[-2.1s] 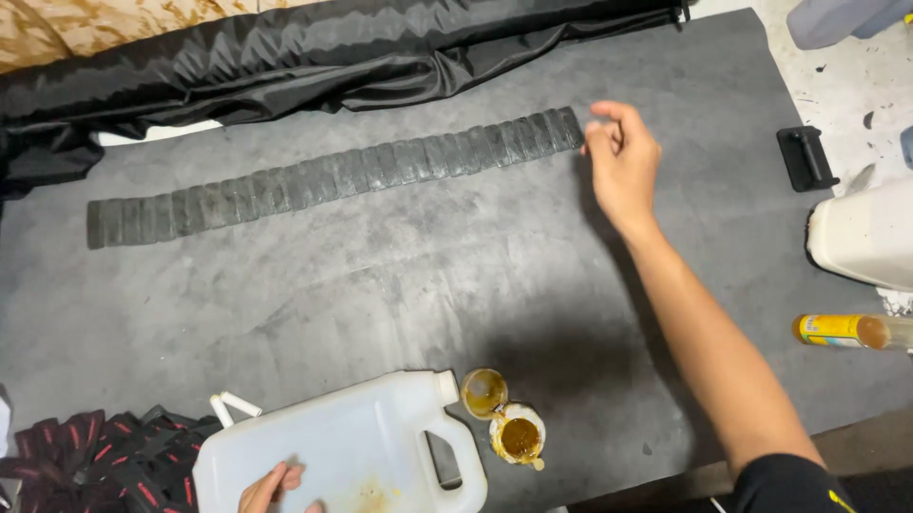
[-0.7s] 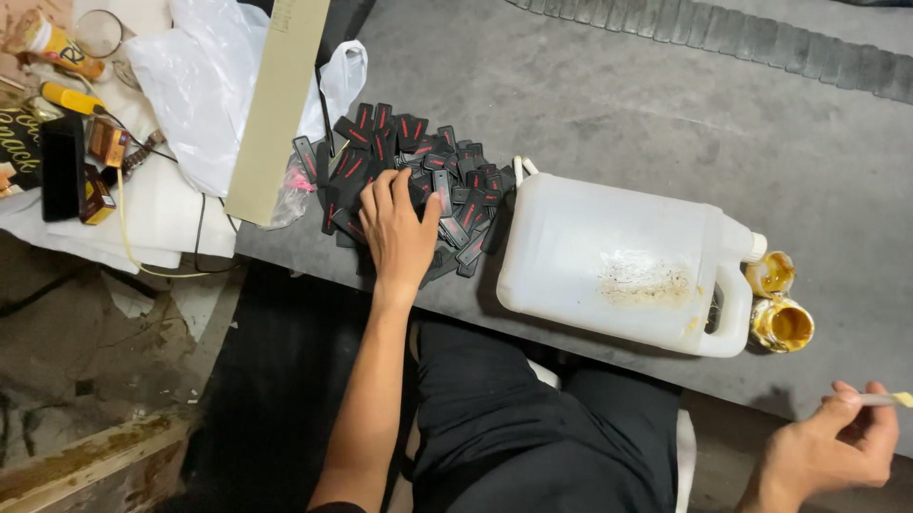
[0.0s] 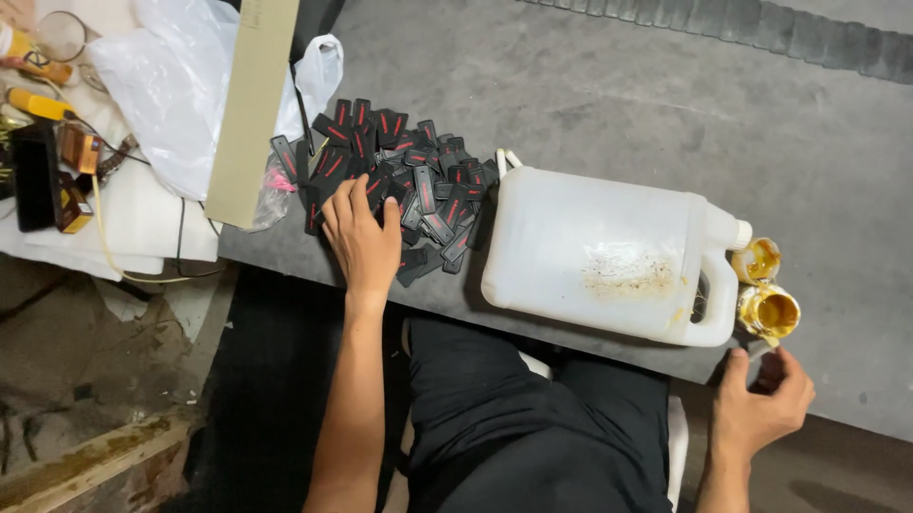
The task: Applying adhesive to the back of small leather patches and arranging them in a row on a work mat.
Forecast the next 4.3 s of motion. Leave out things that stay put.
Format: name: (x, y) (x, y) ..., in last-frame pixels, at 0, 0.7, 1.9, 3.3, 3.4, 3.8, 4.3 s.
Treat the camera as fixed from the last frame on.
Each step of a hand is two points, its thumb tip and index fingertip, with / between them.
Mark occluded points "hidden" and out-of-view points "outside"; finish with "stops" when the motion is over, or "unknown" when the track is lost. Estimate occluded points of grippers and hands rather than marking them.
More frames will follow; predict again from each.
stack of black leather patches: hidden hidden (386, 174) (640, 261) (632, 261) (607, 252) (606, 262)
left hand: (390, 203)/(367, 179) (400, 199)/(384, 181) (401, 191)/(375, 185) (607, 250)/(615, 241) (593, 245)/(604, 232) (594, 240)/(615, 231) (595, 240)/(616, 218)
right hand: (747, 355)/(782, 350) (757, 369)/(800, 366) (751, 371)/(789, 365) (685, 274)/(659, 276) (677, 275)/(652, 281) (616, 281)/(620, 269) (593, 281)/(614, 253)

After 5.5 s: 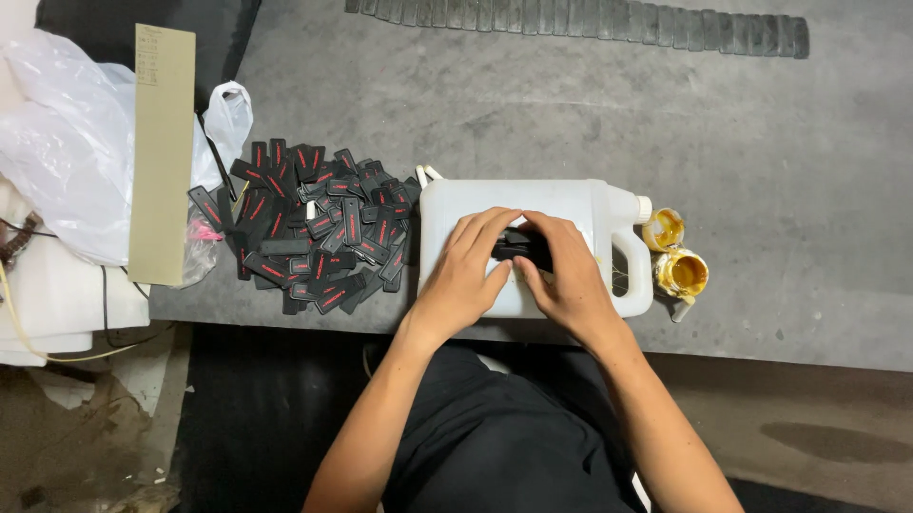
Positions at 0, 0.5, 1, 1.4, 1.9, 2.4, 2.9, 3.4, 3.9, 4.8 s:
white glue applicator stick: (682, 309) (682, 309) (682, 309) (682, 309) (682, 309) (682, 309) (682, 309) (682, 309) (700, 308) (734, 305)
stack of black leather patches: (521, 245) (520, 253) (516, 249) (517, 246) (515, 237) (524, 212) (528, 215) (522, 217) stops
left hand: (503, 264)/(519, 211) (506, 266)/(523, 240) (507, 264)/(525, 220) (500, 258)/(521, 227) (485, 249)/(515, 212) (500, 224)/(517, 206) (504, 227)/(517, 213) (502, 235)/(517, 204) (511, 234)/(516, 207) (536, 278)/(541, 274)
right hand: (518, 256)/(524, 211) (536, 260)/(528, 243) (522, 264)/(520, 236) (531, 258)/(526, 221) (536, 254)/(531, 206) (541, 221)/(531, 202) (541, 228)/(530, 209) (535, 234)/(524, 197) (721, 300)/(729, 286) (719, 312)/(744, 309)

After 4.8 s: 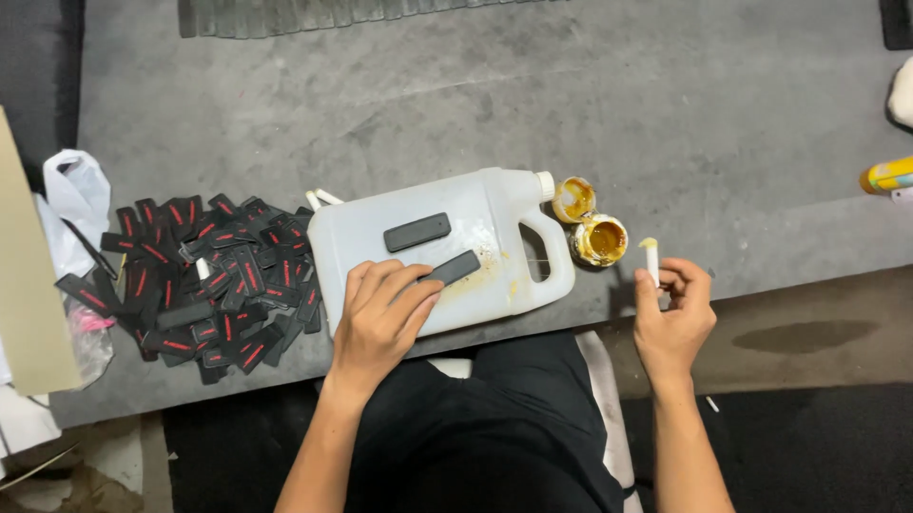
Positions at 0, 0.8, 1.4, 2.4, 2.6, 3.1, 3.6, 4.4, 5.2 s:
white glue applicator stick: (652, 262) (632, 237) (756, 227) (482, 269) (455, 268) (423, 284) (430, 271) (432, 291) (471, 262)
left hand: (437, 290)/(441, 285) (431, 292)/(435, 284) (427, 292)/(426, 276) (421, 294)/(418, 287) (418, 294)/(414, 291) (373, 282)/(396, 274) (352, 281)/(373, 251) (359, 282)/(360, 238) (367, 281)/(365, 235)
right hand: (643, 269)/(666, 261) (659, 232)/(646, 237) (779, 238)/(788, 229) (498, 271)/(497, 260) (470, 270)/(465, 263) (435, 293)/(430, 289) (451, 273)/(444, 271) (449, 297)/(439, 299) (490, 267)/(484, 264)

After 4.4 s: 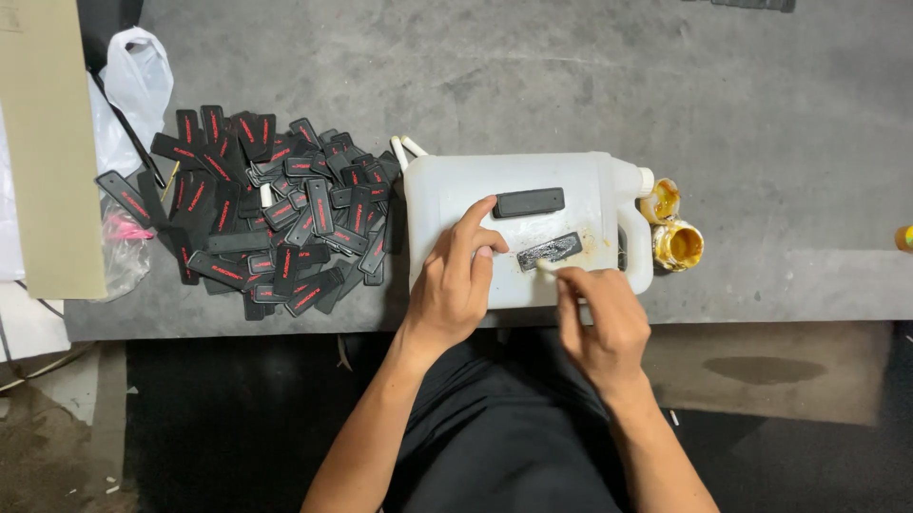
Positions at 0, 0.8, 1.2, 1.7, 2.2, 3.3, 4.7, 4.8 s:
white glue applicator stick: (549, 268) (594, 246) (571, 246) (588, 239) (593, 253) (566, 253) (600, 242) (572, 260)
left hand: (479, 245)/(493, 200) (484, 246)/(495, 197) (484, 246)/(495, 198) (486, 246)/(497, 197) (487, 244)/(496, 196) (484, 245)/(496, 198) (498, 246)/(518, 208) (498, 245)/(518, 207)
right hand: (564, 278)/(555, 277) (610, 255)/(604, 251) (587, 251)/(577, 251) (604, 247)/(595, 246) (605, 263)/(597, 262) (581, 258)/(573, 253) (612, 253)/(606, 246) (577, 274)/(573, 270)

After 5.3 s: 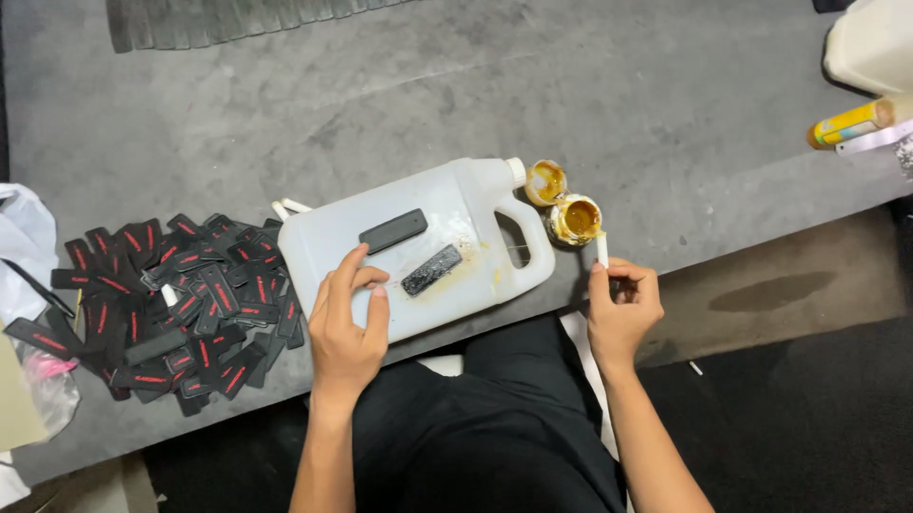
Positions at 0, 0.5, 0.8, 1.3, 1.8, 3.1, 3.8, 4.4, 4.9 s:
black leather patch: (431, 269) (431, 269) (431, 269) (426, 269) (424, 279) outside outside stops
left hand: (373, 285)/(368, 248) (382, 288)/(369, 251) (414, 300)/(399, 264) (404, 295)/(393, 259) (401, 299)/(391, 258) unknown
right hand: (600, 263)/(610, 278) (581, 262)/(602, 250) (548, 280)/(557, 266) (459, 277)/(444, 246) (443, 270)/(448, 266) outside outside outside (661, 64)/(656, 61)

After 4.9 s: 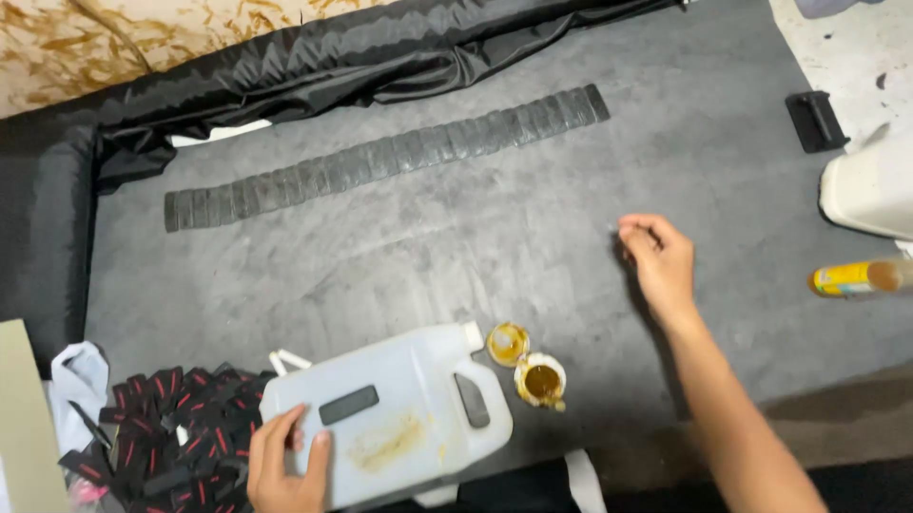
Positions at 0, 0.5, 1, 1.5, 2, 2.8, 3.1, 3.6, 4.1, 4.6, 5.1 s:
white glue applicator stick: (555, 406) (555, 406) (579, 421) (554, 402) (553, 384) (599, 449) (477, 467) (362, 482) (343, 480) (348, 473) (340, 490)
black leather patch: hidden hidden (318, 420) (380, 452) (379, 453) (376, 456) (375, 455) (364, 467) stops
left hand: (320, 430)/(301, 408) (326, 447)/(311, 415) (303, 454)/(289, 431) (367, 483)/(350, 460) (357, 483)/(347, 461) (344, 490)/(338, 480) (342, 490)/(335, 483) (319, 493)/(320, 480) (289, 498)/(293, 471) (285, 500)/(285, 470) (284, 499)/(280, 469)
right hand: (626, 230)/(621, 226) (546, 419)/(560, 404) (569, 423)/(568, 415) (564, 405)/(562, 399) (577, 377)/(575, 389) (623, 457)/(623, 445) (496, 466)/(496, 458) (378, 482)/(370, 482) (362, 482)/(351, 480) (367, 472)/(360, 471) (359, 489)/(349, 490)

